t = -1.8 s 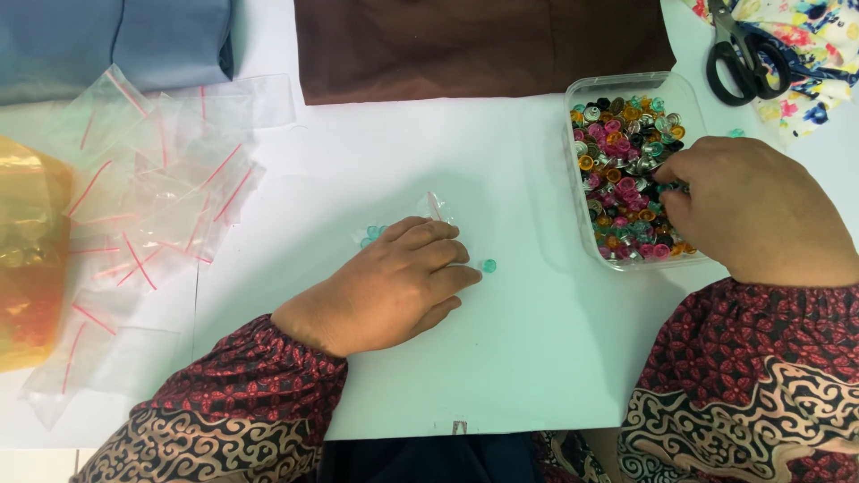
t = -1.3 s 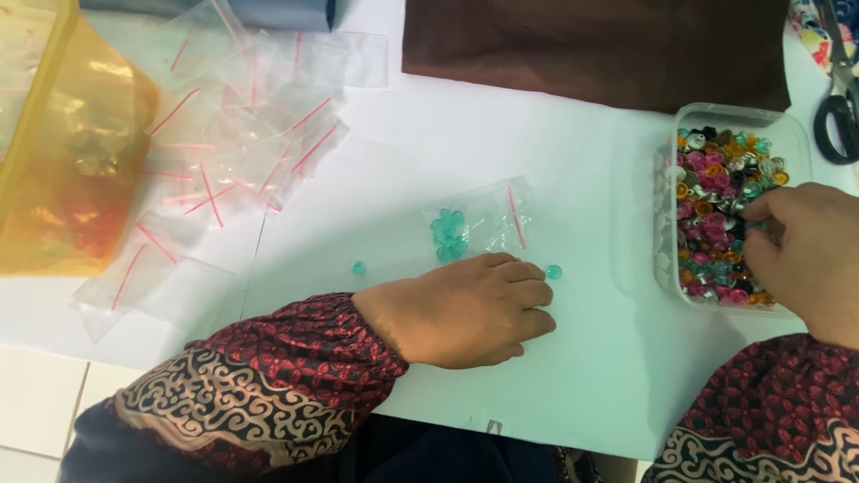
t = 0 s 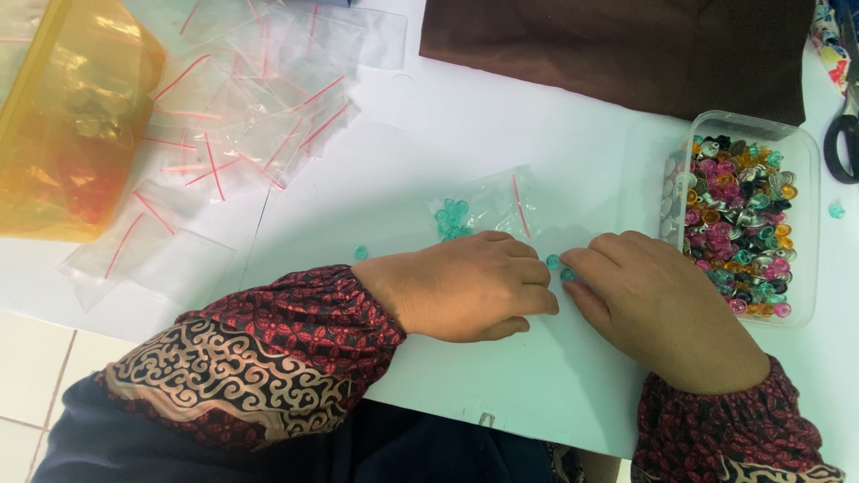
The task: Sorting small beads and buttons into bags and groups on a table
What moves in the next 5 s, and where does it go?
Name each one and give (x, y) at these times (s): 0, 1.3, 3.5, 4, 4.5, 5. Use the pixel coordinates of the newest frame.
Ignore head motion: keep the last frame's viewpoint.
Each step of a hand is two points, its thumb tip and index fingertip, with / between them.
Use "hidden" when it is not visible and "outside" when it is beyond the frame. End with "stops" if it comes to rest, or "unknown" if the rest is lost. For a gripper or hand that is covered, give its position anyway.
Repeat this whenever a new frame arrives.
left hand: (520, 327)/(541, 310) (555, 355)/(524, 349) (527, 406)/(526, 402) (503, 356)/(490, 373) (401, 298)/(401, 309) (533, 283)/(539, 299)
right hand: (573, 289)/(575, 276) (565, 301)/(569, 274) (661, 292)/(658, 255) (559, 296)/(543, 281) (570, 274)/(554, 261) (580, 265)/(562, 254)

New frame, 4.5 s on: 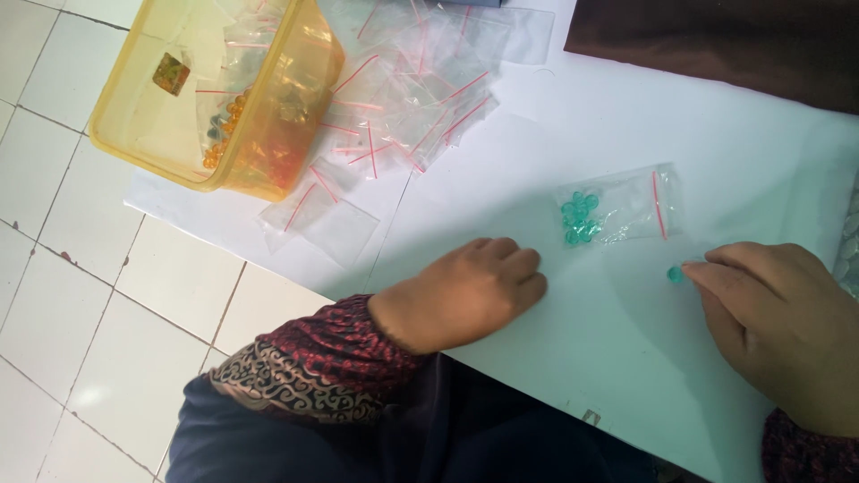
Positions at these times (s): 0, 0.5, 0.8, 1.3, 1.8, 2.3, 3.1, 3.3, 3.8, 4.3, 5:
small zip bag of teal buttons: (619, 209) (619, 209) (619, 209) (625, 235) (624, 246) (612, 232) stops
left hand: (517, 279)/(516, 289) (661, 285)/(665, 301) (603, 205)/(618, 177) (590, 271)/(624, 204) (602, 298)/(638, 199) (579, 179)/(596, 154) (571, 215)/(583, 194) (571, 218)/(583, 194) (569, 220)/(583, 195) (571, 225)/(584, 195) (583, 219)/(596, 189)
right hand: (705, 283)/(688, 267) (719, 275)/(697, 261) (713, 278)/(693, 266) (672, 295)/(655, 280) (680, 294)/(682, 269) (696, 299)/(693, 270) (697, 298)/(694, 267) (696, 299)/(692, 268) (699, 300)/(695, 270) (700, 304)/(697, 269) (729, 281)/(714, 257)

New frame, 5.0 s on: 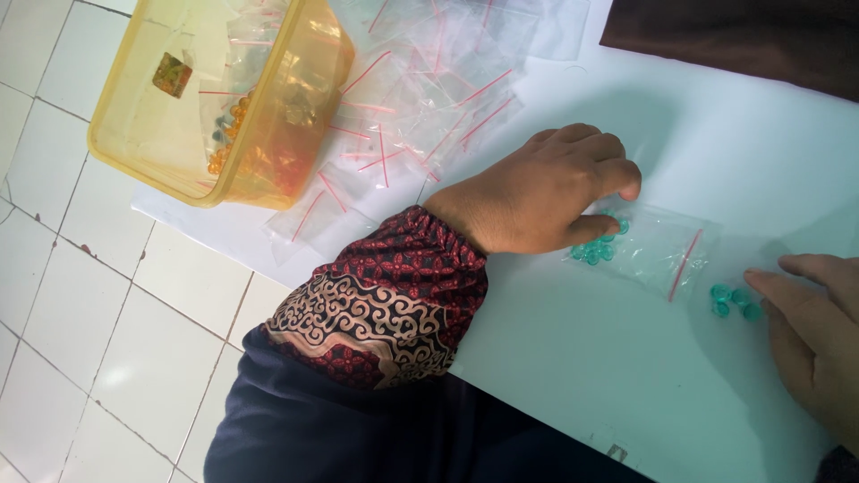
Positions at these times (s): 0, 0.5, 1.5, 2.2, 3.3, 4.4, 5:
small zip bag of teal buttons: (643, 247) (665, 266) (670, 282) (670, 288) (710, 291) (675, 316) (711, 287)
left hand: (609, 231)/(625, 199) (636, 317)/(685, 215) (637, 310)/(670, 250) (651, 326)/(678, 253) (702, 279)/(738, 271) (689, 275)/(672, 276) (703, 250)/(683, 249)
right hand: (772, 301)/(756, 273) (730, 323)/(736, 287) outside/(855, 295) (749, 321)/(739, 300) (719, 324)/(738, 292) (749, 312)/(742, 316) (779, 262)/(782, 250)

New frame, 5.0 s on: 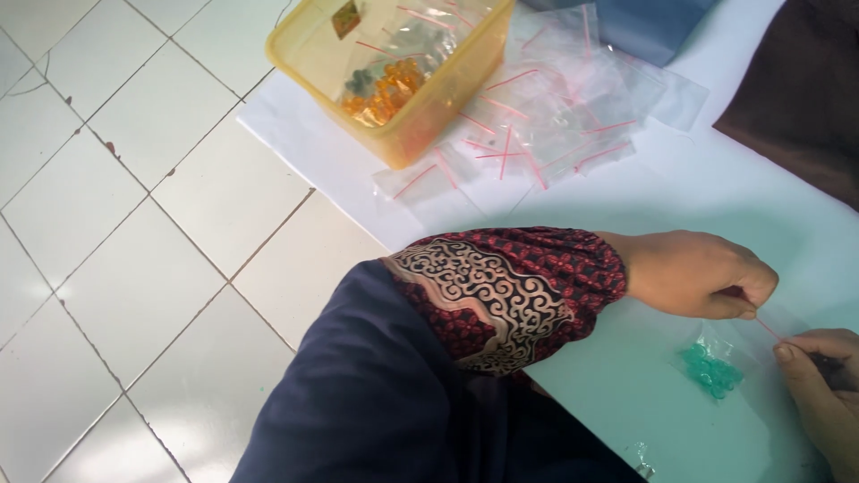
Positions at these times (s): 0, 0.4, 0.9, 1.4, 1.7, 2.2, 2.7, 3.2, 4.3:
small zip bag of teal buttons: (726, 354) (741, 345) (681, 319) (521, 160) (407, 46) stops
left hand: (749, 313)/(732, 308) (748, 317)/(736, 306) (646, 326)/(674, 310) (497, 3)/outside (562, 192)/(571, 150) (711, 326)/(713, 329) (791, 452)/outside (773, 460)/outside (781, 459)/(834, 452)
right hand: (784, 350)/(788, 341) (793, 328)/(795, 322) (722, 298)/(711, 301) unknown

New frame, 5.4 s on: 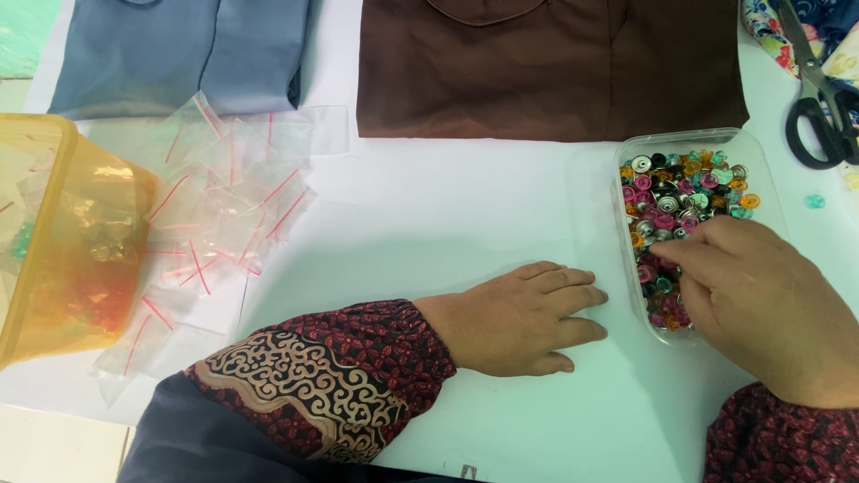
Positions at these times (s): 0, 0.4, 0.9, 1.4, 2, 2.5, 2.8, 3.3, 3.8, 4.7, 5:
black button: hidden hidden hidden hidden hidden (652, 269) (623, 277) (586, 287) (586, 290) (571, 285) (553, 285)
left hand: (568, 367)/(595, 334) (568, 368)/(598, 335) (577, 312)/(601, 288) (566, 252)/(584, 227) (573, 271)/(593, 254) (583, 297)/(606, 275) (592, 307)/(614, 289) (585, 296)/(599, 284) (583, 298)/(600, 287) (572, 295)/(586, 288) (554, 290)/(557, 284)
right hand: (689, 268)/(655, 241) (658, 304)/(643, 279) (683, 271)/(663, 248) (549, 356)/(529, 346) (670, 293)/(653, 271) (656, 282)/(658, 267) (598, 310)/(602, 292) (750, 281)/(745, 254) (723, 268)/(728, 257) (711, 264)/(717, 247) (650, 310)/(655, 292)

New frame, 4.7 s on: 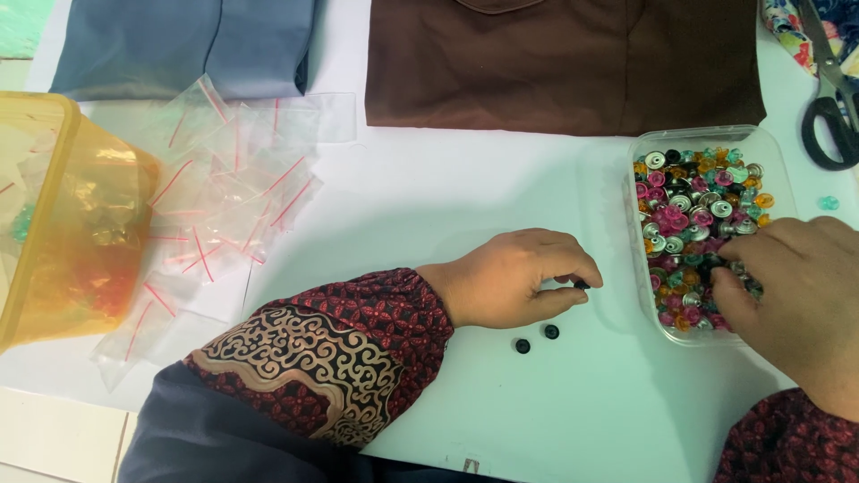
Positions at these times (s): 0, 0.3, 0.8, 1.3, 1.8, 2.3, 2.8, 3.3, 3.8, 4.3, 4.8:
black button: (581, 283) (561, 282) (553, 279) (553, 278) (557, 278) (558, 277) (559, 278) hidden hidden hidden hidden
black button: hidden (659, 301) (595, 330) (537, 356) stops
black button: hidden hidden hidden hidden hidden hidden hidden (603, 316) (579, 316) (583, 307) (588, 297)
left hand: (581, 293)/(596, 286) (563, 288)/(565, 282) (559, 294)/(564, 279) (568, 294)/(569, 276) (565, 294)/(571, 275) (565, 294)/(571, 275) (566, 296)/(573, 278) (585, 312)/(599, 288) (566, 308)/(588, 308) (576, 313)/(589, 306) (580, 310)/(598, 297)
right hand: (723, 265)/(730, 249) (661, 311)/(667, 292) (568, 364)/(547, 351) (733, 259)/(724, 247) (725, 270)/(714, 249) (711, 271)/(719, 249) (721, 259)/(729, 234) (607, 320)/(618, 304) (591, 316)/(594, 313) (608, 306)/(593, 303) (699, 263)/(704, 239)

